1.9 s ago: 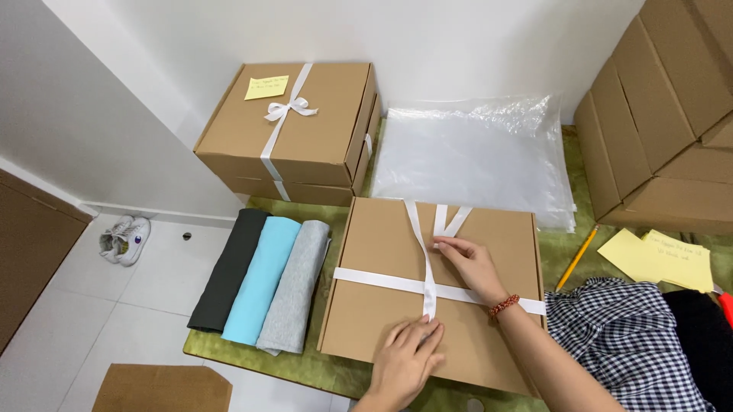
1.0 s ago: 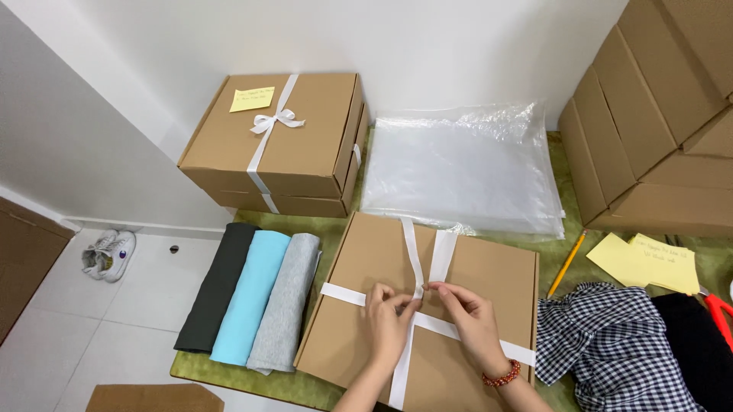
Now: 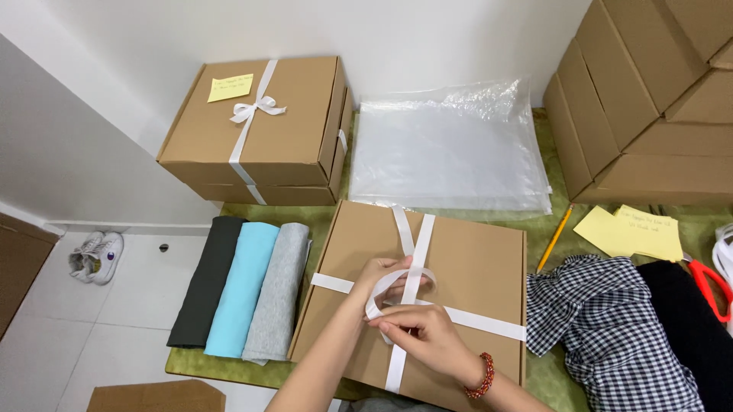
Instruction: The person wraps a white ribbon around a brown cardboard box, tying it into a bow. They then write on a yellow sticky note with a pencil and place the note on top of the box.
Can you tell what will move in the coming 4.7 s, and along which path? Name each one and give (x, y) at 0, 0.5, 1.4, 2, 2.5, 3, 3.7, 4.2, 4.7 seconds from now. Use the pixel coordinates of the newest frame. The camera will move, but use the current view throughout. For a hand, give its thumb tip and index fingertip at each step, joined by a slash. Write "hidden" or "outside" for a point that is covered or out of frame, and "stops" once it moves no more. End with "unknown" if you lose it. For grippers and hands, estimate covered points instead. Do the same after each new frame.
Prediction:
brown cardboard box: (412, 301) (412, 301) (433, 277) (430, 281) (430, 281) (430, 281) (428, 281) (425, 270) (421, 268)
white ribbon: (407, 298) (412, 298) (430, 276) (430, 278) (423, 273) (423, 281) (420, 281) (417, 272) (420, 271)
left hand: (413, 257)/(417, 272) (421, 267)/(415, 268) (434, 246)/(432, 247) (427, 253)/(425, 252) (423, 251)/(424, 253) (419, 250)/(418, 258) (413, 247)/(413, 258) (409, 239)/(413, 244) (412, 241)/(416, 245)
right hand: (381, 326)/(371, 326) (490, 229)/(495, 214) (479, 204)/(485, 189) (401, 229)/(414, 236) (402, 191)/(400, 188) (535, 234)/(534, 226) (526, 282)/(514, 292) (520, 251)/(523, 261) (516, 247)/(520, 257)

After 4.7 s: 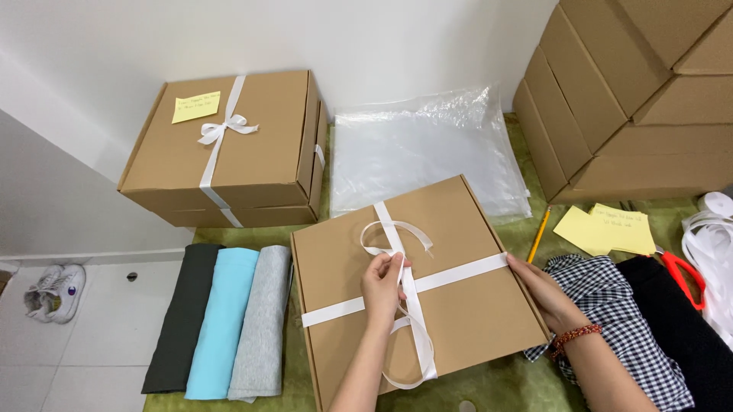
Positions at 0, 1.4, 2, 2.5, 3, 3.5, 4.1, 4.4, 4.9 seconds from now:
brown cardboard box: (412, 286) (406, 297) (403, 330) stops
white ribbon: (409, 286) (404, 299) (403, 294) (399, 293) (394, 298) (396, 319) (395, 325) stops
left hand: (398, 256)/(403, 260) (391, 263)/(397, 269) (395, 261)/(398, 269) (394, 267)/(399, 272) (390, 275)/(389, 268) (399, 300)/(396, 313) (399, 307)/(399, 309) (398, 309)/(399, 311) (392, 332)/(389, 345)
right hand: (502, 255)/(506, 262) (487, 272)/(491, 270) (487, 264)/(493, 264) (390, 247)/(399, 247) (406, 243)/(394, 249) (484, 283)/(474, 309) (392, 294)/(396, 313) (406, 300)/(418, 321) (431, 336)/(440, 345)

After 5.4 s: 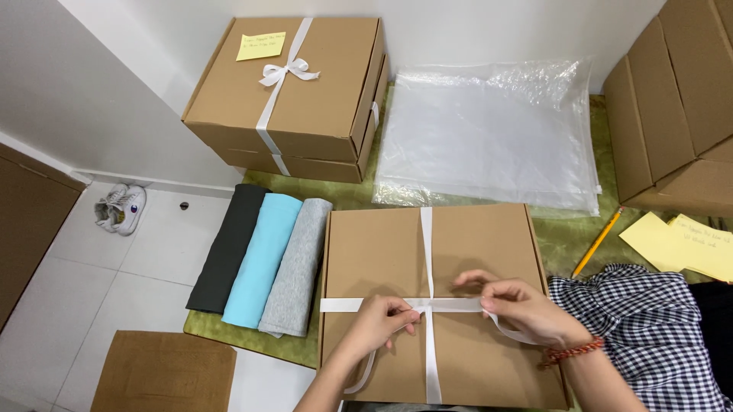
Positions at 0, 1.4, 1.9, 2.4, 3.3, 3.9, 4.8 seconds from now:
left hand: (416, 315)/(419, 322) (420, 283)/(424, 300) (430, 298)/(437, 300) (433, 299)/(440, 298) (429, 300)/(429, 298) (427, 300)/(442, 298) (446, 311)/(448, 296)
right hand: (480, 304)/(493, 319) (444, 319)/(461, 336) (450, 312)/(454, 328) (441, 315)/(444, 322) (448, 308)/(430, 302) (452, 310)/(425, 293) (452, 315)/(427, 296)

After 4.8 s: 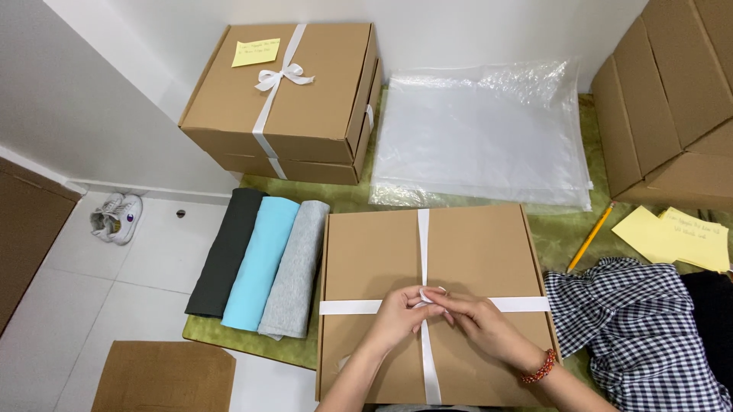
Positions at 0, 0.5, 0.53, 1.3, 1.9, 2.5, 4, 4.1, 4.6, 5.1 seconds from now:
white ribbon: (426, 300) (426, 301) (425, 303) (434, 302) (435, 310) (447, 310) (441, 311) (437, 311) (438, 308) (432, 304)
left hand: (442, 307)/(444, 292) (438, 298)/(446, 293) (437, 299)/(445, 293) (432, 294)/(434, 284) (435, 300)/(442, 306) (436, 310)/(451, 309) (430, 306)/(443, 307) (425, 305)/(441, 306) (423, 310)/(438, 313) (413, 315)/(433, 302)
right hand: (448, 311)/(423, 292) (452, 311)/(420, 292) (452, 311)/(420, 292) (455, 300)/(457, 317) (450, 313)/(457, 329) (457, 298)/(454, 311) (449, 288)/(458, 326) (446, 309)/(454, 324) (438, 295)/(440, 309) (434, 301)/(428, 311)

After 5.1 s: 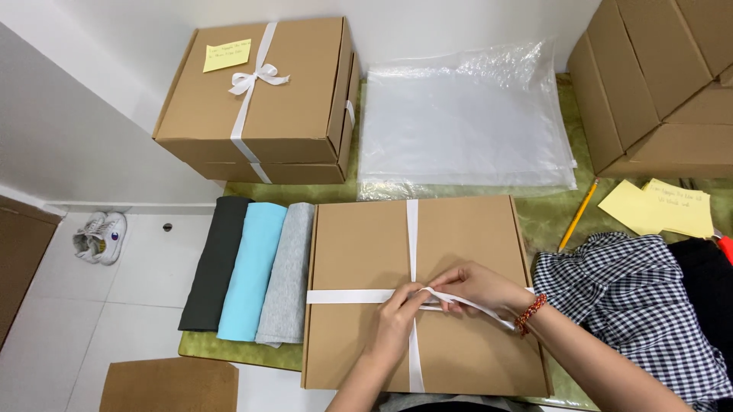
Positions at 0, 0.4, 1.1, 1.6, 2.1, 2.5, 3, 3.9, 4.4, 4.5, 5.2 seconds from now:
white ribbon: (428, 294) (430, 292) (431, 292) (422, 294) (425, 290) (418, 290) (423, 289) (423, 288) (414, 292) (409, 293) (405, 295)
left hand: (411, 307)/(430, 291) (411, 302)/(430, 290) (417, 296)/(432, 290) (405, 293)/(414, 292) (355, 289)/(360, 289) (351, 279)/(361, 284) (421, 293)/(414, 288) (418, 290)/(413, 290) (398, 302)/(396, 290) (397, 306)/(396, 296) (386, 301)/(382, 282)
right hand: (430, 291)/(425, 302) (432, 290)/(424, 296) (430, 290)/(426, 301) (433, 283)/(428, 290) (469, 285)/(467, 283) (471, 270)/(462, 248) (429, 299)/(444, 299) (471, 326)/(485, 334) (429, 297)/(427, 284) (415, 302)/(412, 286) (416, 300)/(415, 291)

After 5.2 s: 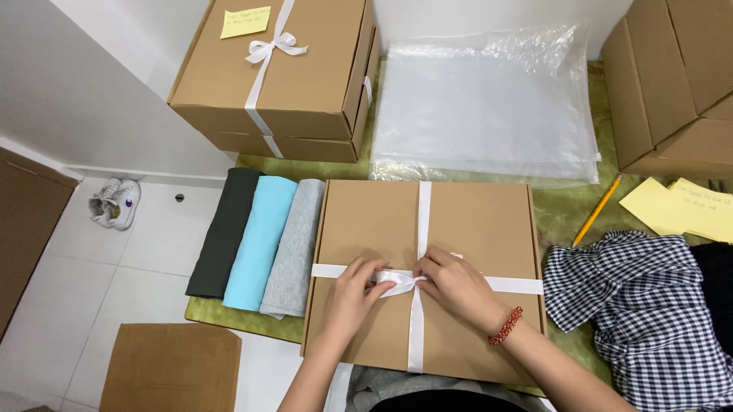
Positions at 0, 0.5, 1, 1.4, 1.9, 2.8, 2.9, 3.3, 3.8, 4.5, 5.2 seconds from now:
white ribbon: (410, 280) (418, 278) (424, 275) (424, 276) (416, 277) (418, 277) (416, 277) (420, 278) (426, 278) stops
left hand: (390, 285)/(387, 266) (395, 285)/(373, 265) (422, 282)/(419, 271) (420, 279)/(415, 276) (395, 302)/(390, 278) (398, 286)/(397, 276) (395, 280)/(397, 273) (377, 267)/(376, 265) (421, 284)/(420, 275) stops
right hand: (421, 287)/(420, 278) (425, 281)/(434, 268) (447, 278)/(446, 274) (438, 307)/(452, 317) (437, 259)/(435, 230) (430, 265)/(420, 245) (436, 266)/(426, 256) (458, 276)/(461, 286) (452, 273)/(452, 278) (445, 301)/(459, 305) (463, 301)/(469, 274)

